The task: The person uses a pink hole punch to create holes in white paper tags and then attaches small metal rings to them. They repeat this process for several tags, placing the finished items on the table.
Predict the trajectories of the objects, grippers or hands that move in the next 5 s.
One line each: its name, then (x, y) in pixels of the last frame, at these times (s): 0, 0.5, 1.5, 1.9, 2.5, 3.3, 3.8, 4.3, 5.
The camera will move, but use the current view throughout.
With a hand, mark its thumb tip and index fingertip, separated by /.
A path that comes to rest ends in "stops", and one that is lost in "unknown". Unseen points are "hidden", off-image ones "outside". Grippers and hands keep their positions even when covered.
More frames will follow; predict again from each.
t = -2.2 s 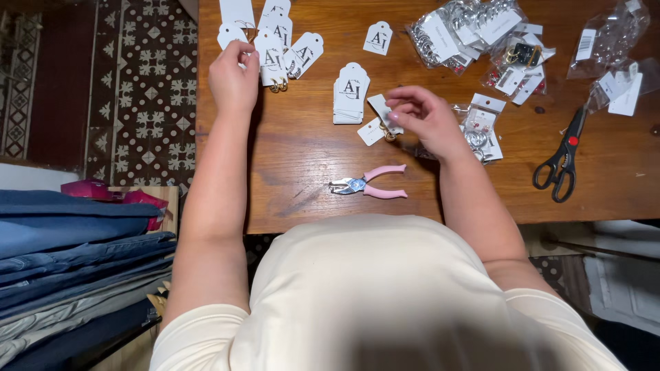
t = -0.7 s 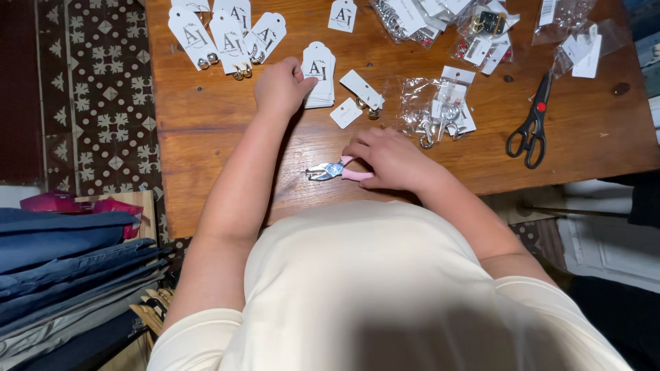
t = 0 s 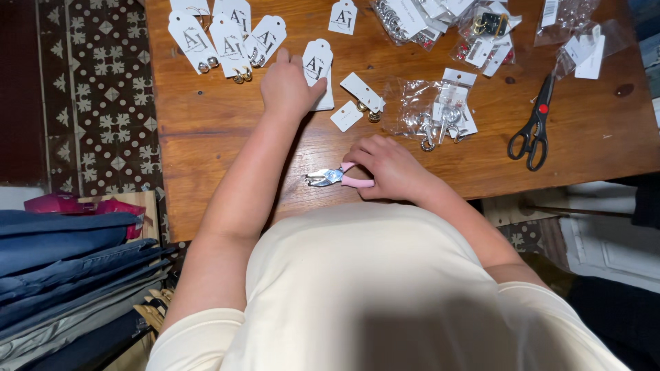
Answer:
pink-handled hole punch: (342, 176) (360, 155) (370, 104) (375, 102) (394, 75) (395, 66) (374, 62) (342, 100) (352, 100)
white AJ paper tag: (317, 64) (301, 56) (320, 75) (328, 88) (349, 101) (345, 103) (291, 77) (283, 50) (302, 91)
white AJ paper tag: hidden hidden hidden hidden hidden (370, 95) (337, 141) stops
left hand: (324, 79)/(298, 72) (303, 63)/(305, 60) (323, 87)/(325, 105) (319, 102)/(347, 89) (353, 130)/(338, 90) (349, 132)/(338, 98) (286, 88)/(303, 75) (278, 75)/(292, 80) (315, 103)/(318, 86)
right hand: (357, 185)/(346, 166) (379, 174)/(365, 144) (368, 134)/(345, 99) (376, 132)/(344, 107) (355, 114)/(369, 66) (377, 101)/(369, 71) (360, 89)/(356, 68) (345, 124)/(328, 109) (342, 116)/(347, 98)

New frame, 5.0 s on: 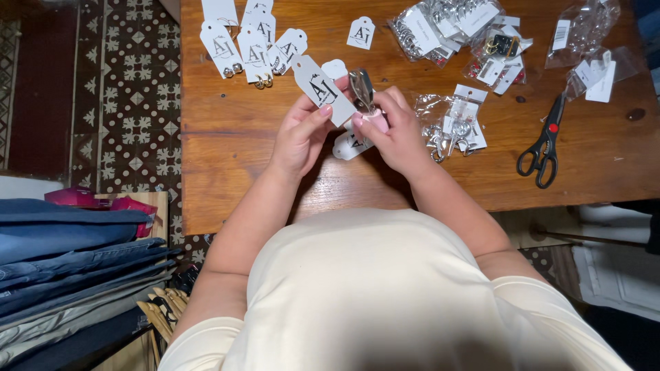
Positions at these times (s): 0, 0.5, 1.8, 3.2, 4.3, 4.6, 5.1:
pink-handled hole punch: (368, 105) (369, 115) (372, 121) (369, 122) (368, 121) (373, 120) (374, 120)
white AJ paper tag: (323, 90) (310, 75) (319, 89) (312, 78) (331, 87) (333, 81) (335, 81)
left hand: (334, 104)/(337, 88) (313, 93)/(317, 106) (319, 106)/(317, 120) (315, 95)/(318, 107) (328, 105)/(325, 120) (331, 99)/(331, 114) (333, 101)/(332, 115)
right hand: (357, 120)/(363, 103) (355, 125)/(355, 107) (358, 134)/(355, 116) (372, 144)/(368, 139) (367, 138)/(365, 132) (369, 134)/(369, 136) (365, 132)/(369, 139)

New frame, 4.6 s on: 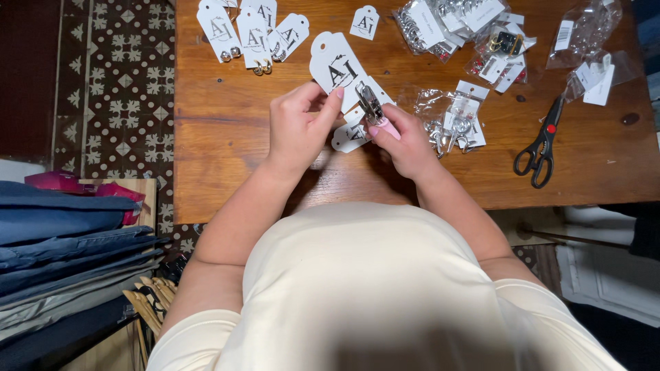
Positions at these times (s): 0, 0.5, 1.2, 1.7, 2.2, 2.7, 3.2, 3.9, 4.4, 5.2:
pink-handled hole punch: (376, 113) (378, 114) (380, 112) (379, 123) (378, 136) (379, 141) (375, 139) (371, 130) (374, 129) (376, 128)
right hand: (372, 128)/(372, 129) (369, 125)/(372, 133) (370, 129)/(375, 120) (397, 152)/(360, 127) (381, 160)/(357, 136) (384, 163)/(353, 138) (378, 182)/(360, 139) (376, 158)/(358, 130) (371, 152)/(365, 126) (369, 144)/(368, 133)

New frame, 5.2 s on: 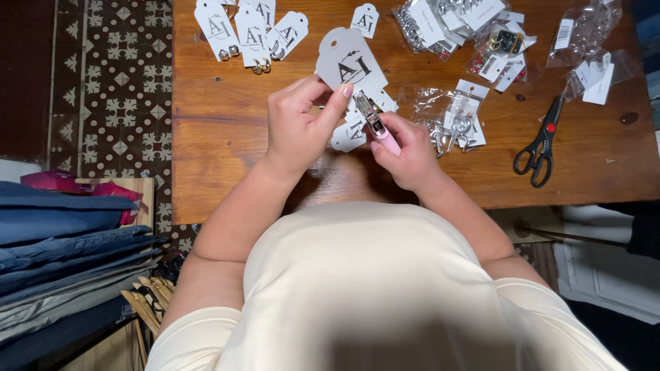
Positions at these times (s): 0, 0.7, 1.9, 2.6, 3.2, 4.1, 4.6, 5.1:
pink-handled hole punch: (377, 126) (345, 173) stops
white AJ paper tag: (351, 68) (294, 53) (297, 114) (297, 114) (297, 114) (301, 118) stops
white rectangular earring card: (385, 100) (385, 100) (357, 93) (347, 99) (344, 99) (348, 104) stops
gold earring: hidden (387, 116) (366, 112) (349, 116) hidden hidden (339, 122) (336, 125)
gold earring: hidden (377, 106) (365, 121) (340, 131) stops
left hand: (343, 86)/(343, 102) (292, 70)/(302, 73) (356, 120)/(361, 109) (354, 124)/(349, 119) (333, 127)/(337, 121) (317, 121)/(320, 120) (307, 141)/(291, 106) (313, 142)/(294, 97)
right hand: (370, 142)/(369, 131) (353, 183)/(347, 163) (373, 112)/(373, 103) (358, 120)/(358, 116) (365, 119)/(369, 119) (344, 118)/(332, 121) (343, 127)/(344, 120) (338, 129)/(343, 126)

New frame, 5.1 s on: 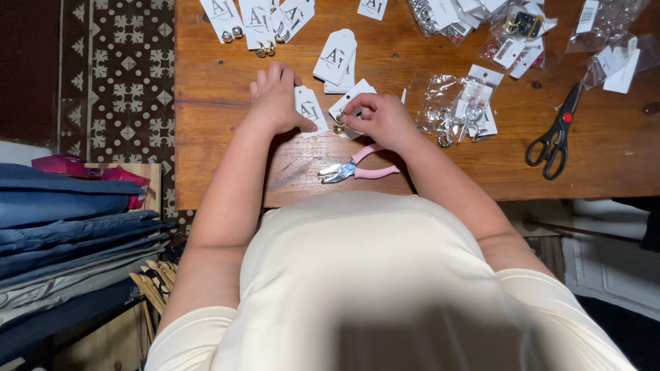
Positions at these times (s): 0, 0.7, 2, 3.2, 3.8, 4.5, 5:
white AJ paper tag: (310, 110) (311, 104) (300, 97) (274, 152) (295, 175) (308, 177) (316, 177)
gold earring: (341, 115) (340, 118) (324, 110) hidden hidden hidden hidden
left hand: (318, 133)/(299, 86) (320, 105)/(315, 103) (326, 114)/(319, 104) (294, 147)/(288, 141) (304, 162)/(301, 161) (293, 162)/(313, 161) (292, 161)/(317, 160)
right hand: (344, 119)/(349, 117) (344, 122)/(350, 117) (355, 130)/(359, 122) (306, 119)/(301, 110) (316, 153)/(315, 137) (317, 154)/(320, 144) (324, 154)/(326, 131)

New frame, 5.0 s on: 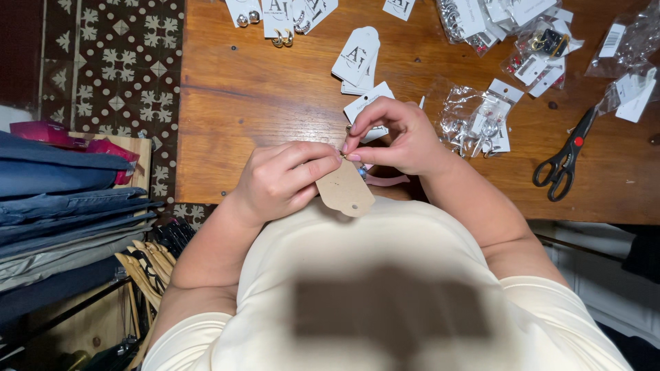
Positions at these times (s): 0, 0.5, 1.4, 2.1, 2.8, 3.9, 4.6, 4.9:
white AJ paper tag: (344, 189) (355, 180) (338, 106) (363, 136) (375, 129) (380, 118) (327, 88) (313, 93)
gold earring: hidden hidden (350, 149) (355, 145) (350, 128) (346, 119) (321, 125) (317, 123)
left hand: (312, 163)/(341, 166) (326, 160)/(346, 154) (342, 145)/(343, 138) (349, 143)/(354, 136) (345, 131)/(341, 122) (337, 118)/(347, 108) (313, 104)/(308, 101) (299, 107)/(292, 103)
right hand: (345, 158)/(351, 134) (349, 154)/(361, 138) (356, 141)/(388, 150) (362, 140)/(396, 150) (369, 130)/(370, 129) (376, 100)/(368, 93) (365, 75)/(374, 58) (364, 117)/(350, 101)

